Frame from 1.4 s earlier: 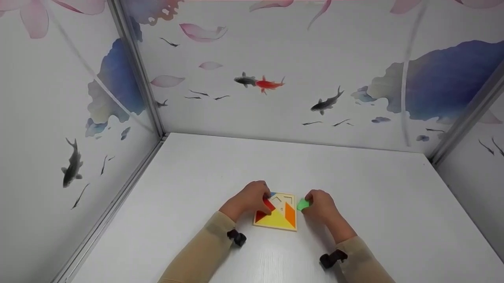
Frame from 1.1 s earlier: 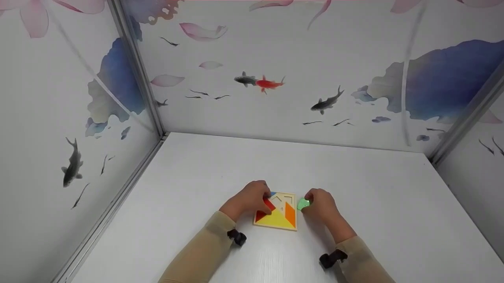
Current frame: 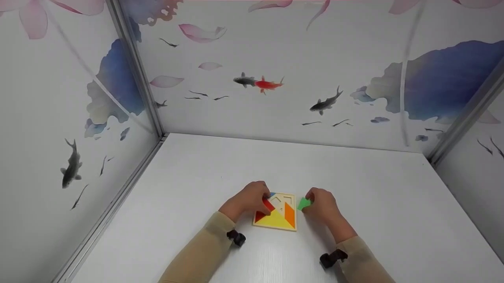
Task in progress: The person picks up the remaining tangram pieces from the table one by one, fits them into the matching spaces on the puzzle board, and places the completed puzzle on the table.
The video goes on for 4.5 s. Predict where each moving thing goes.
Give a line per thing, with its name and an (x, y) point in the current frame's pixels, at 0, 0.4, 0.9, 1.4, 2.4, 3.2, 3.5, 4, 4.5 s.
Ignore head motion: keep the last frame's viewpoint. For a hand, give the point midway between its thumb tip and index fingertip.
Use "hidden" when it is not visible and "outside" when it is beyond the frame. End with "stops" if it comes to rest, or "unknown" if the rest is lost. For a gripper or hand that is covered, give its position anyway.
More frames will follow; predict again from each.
green square tangram piece: (304, 204) (304, 204) (303, 205) (304, 204) (303, 198) (299, 188) (296, 185) (290, 189) (284, 193)
right hand: (307, 205) (307, 205) (308, 202) (310, 199) (311, 195) (306, 184) (304, 182) (298, 185) (293, 189)

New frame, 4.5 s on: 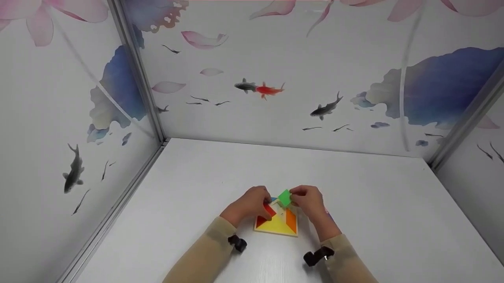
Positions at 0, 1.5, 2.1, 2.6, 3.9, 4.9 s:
green square tangram piece: (285, 198) (278, 203) stops
right hand: (293, 194) (287, 199) (285, 200) stops

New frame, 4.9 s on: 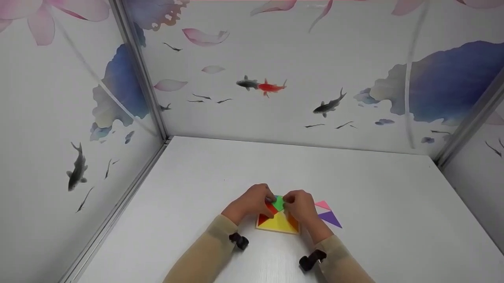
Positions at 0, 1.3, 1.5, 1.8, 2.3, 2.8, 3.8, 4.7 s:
right hand: (287, 201) (291, 199) (292, 198) (294, 197) (297, 196) (302, 193) (308, 194) (315, 192)

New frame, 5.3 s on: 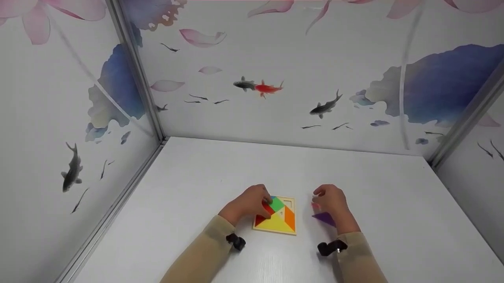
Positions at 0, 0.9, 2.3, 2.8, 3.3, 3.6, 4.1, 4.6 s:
small pink triangle tangram piece: (317, 207) (317, 207) (317, 203) (317, 202) (317, 200) (318, 196) stops

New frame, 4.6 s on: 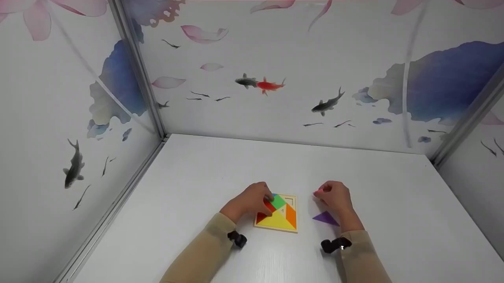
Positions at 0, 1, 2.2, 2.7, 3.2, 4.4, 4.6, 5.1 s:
small pink triangle tangram piece: (318, 192) (313, 191) (303, 194) (297, 197) (291, 199) (285, 206) stops
right hand: (320, 193) (317, 189) (308, 189) (303, 191) (297, 195) (289, 201) stops

